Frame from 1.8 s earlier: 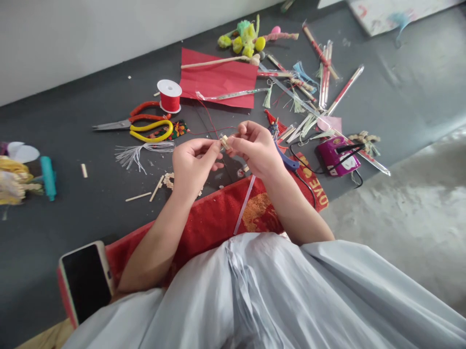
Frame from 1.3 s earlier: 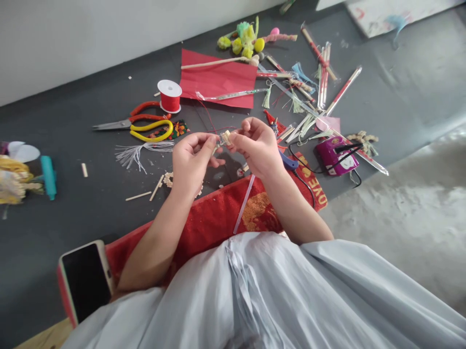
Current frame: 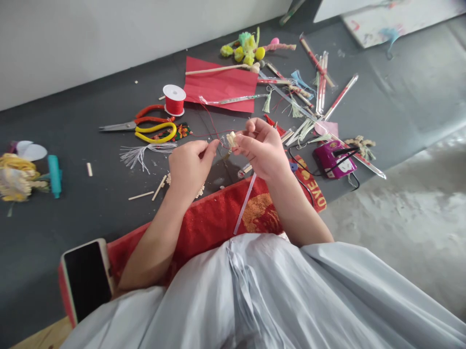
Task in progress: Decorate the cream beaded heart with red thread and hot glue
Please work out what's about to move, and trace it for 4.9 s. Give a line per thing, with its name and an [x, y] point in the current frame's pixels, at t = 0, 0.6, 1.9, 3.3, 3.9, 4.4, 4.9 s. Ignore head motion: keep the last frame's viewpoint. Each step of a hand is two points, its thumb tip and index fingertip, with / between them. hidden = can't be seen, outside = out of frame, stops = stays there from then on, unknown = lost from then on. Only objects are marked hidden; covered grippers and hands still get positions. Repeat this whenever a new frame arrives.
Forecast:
small cream stick bundle with pale tassel: [232, 141] [227, 142] [228, 143] [219, 134] [228, 141] stops
blue hot glue gun: [287, 161] [287, 161] [287, 161] hidden hidden hidden [269, 149]
left hand: [217, 144]/[214, 154] [230, 151]/[227, 141] [224, 148]/[228, 145] [217, 144]/[216, 137] [227, 151]/[227, 144] stops
right hand: [227, 137]/[252, 132] [223, 141]/[247, 133] [224, 144]/[243, 133] [228, 123]/[242, 131] [224, 138]/[233, 136] [224, 141]/[234, 139] [281, 153]/[283, 149]

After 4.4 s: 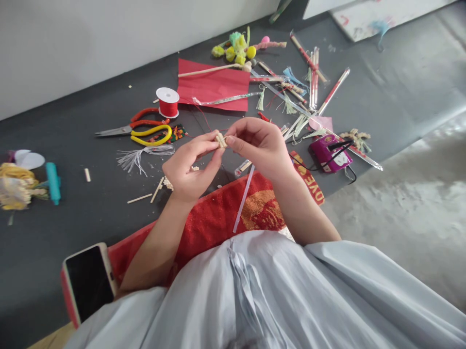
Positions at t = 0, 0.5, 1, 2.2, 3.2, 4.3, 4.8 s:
small cream stick bundle with pale tassel: [221, 141] [223, 141] [224, 142] [220, 142] [203, 133] stops
blue hot glue gun: hidden [265, 146] [266, 148] [308, 122] [262, 119] [253, 126] [252, 126]
left hand: [220, 151]/[219, 144] [223, 150]/[222, 146] [223, 150]/[226, 147] [221, 149]/[223, 146] [204, 141]/[204, 139] stops
right hand: [216, 140]/[227, 138] [276, 150]/[278, 146] [273, 162]/[280, 145] [300, 141]/[296, 142] [261, 134]/[259, 147] [253, 138]/[252, 153] [253, 138]/[250, 154]

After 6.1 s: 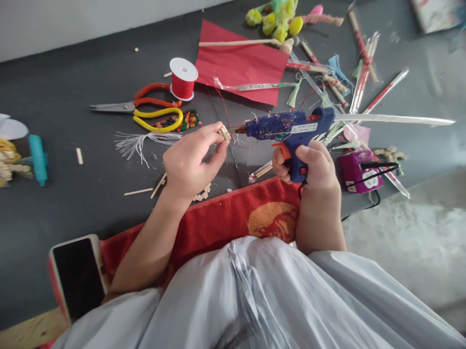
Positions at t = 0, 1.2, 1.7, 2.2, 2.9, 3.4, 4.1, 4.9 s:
small cream stick bundle with pale tassel: [225, 134] [224, 134] [224, 134] [226, 136] [235, 141] stops
blue hot glue gun: [291, 128] [288, 129] [290, 130] [297, 143] [306, 162] stops
left hand: [221, 143]/[225, 141] [221, 145]/[222, 130] [222, 143]/[221, 130] [224, 142]/[223, 134] [230, 148]/[231, 140] [232, 151]/[232, 152] [232, 152]/[238, 151] [232, 151]/[237, 153]

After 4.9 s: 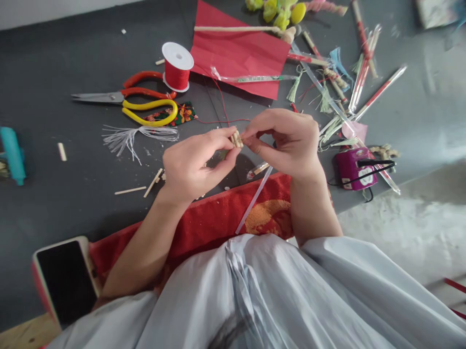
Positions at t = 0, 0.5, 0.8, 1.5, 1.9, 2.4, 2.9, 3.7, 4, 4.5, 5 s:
small cream stick bundle with pale tassel: [237, 140] [236, 139] [233, 137] [232, 133] [234, 132] [233, 123] [232, 126] [239, 120] [246, 102] [253, 96] [253, 106]
left hand: [231, 148]/[236, 149] [230, 146]/[234, 145] [229, 147]/[234, 144] [221, 137]/[226, 126] [230, 140]/[224, 125] [247, 141]/[222, 118] [244, 150]/[215, 126] [249, 142]/[217, 100] [248, 139]/[219, 97] [248, 129]/[231, 125] [240, 138]/[236, 123]
right hand: [241, 141]/[238, 141] [244, 141]/[236, 143] [237, 143]/[235, 139] [234, 138]/[235, 133] [234, 129]/[236, 129] [237, 124]/[235, 126] [246, 132]/[245, 136] [235, 133]/[278, 76] unknown

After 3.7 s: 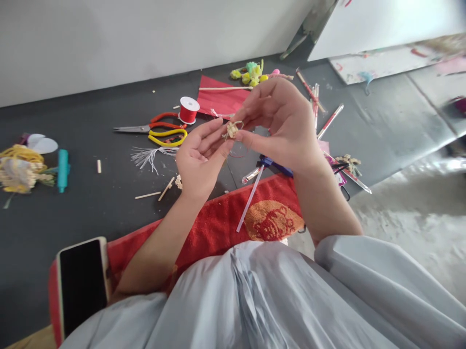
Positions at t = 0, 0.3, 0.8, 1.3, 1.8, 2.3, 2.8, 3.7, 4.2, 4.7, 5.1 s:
small cream stick bundle with pale tassel: [232, 130] [235, 122] [238, 119] [239, 124] [236, 135] [233, 140] [232, 140] [228, 136] stops
left hand: [239, 140]/[220, 122] [238, 141]/[221, 121] [238, 134]/[228, 136] [234, 144]/[231, 136] [244, 149]/[229, 134] [231, 146]/[232, 138] [229, 146]/[234, 139] [227, 145]/[227, 136] [224, 146]/[226, 133] [225, 143]/[226, 132] [225, 139]/[222, 130]
right hand: [231, 137]/[247, 109] [238, 127]/[248, 90] [250, 122]/[235, 92] [252, 132]/[236, 102] [243, 146]/[238, 113] [235, 149]/[237, 121] [232, 142]/[237, 123] [225, 138]/[237, 119] [224, 138]/[233, 123] [224, 135]/[233, 122] [223, 134]/[234, 121]

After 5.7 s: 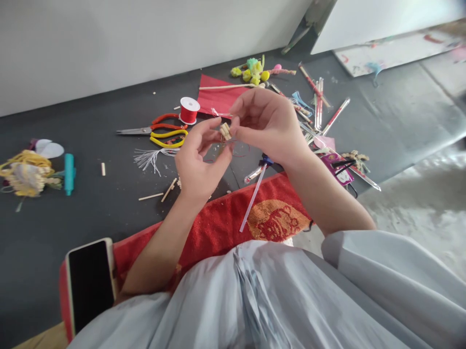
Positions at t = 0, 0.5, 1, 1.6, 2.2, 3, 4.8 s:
small cream stick bundle with pale tassel: [225, 132] [222, 132] [215, 126] [213, 126] [217, 129] [236, 146] [237, 153]
blue hot glue gun: [267, 160] [267, 160] [267, 160] hidden hidden [276, 151] [314, 143]
left hand: [230, 144]/[222, 124] [232, 141]/[220, 125] [216, 125]/[213, 126] [207, 120]/[221, 125] [211, 124]/[224, 129] [239, 156]/[235, 144] [234, 157]/[235, 154]
right hand: [219, 130]/[231, 118] [231, 116]/[236, 117] [247, 112]/[252, 127] [243, 129]/[247, 135] [241, 137]/[256, 148] [263, 156]/[274, 164] [308, 160]/[303, 165]

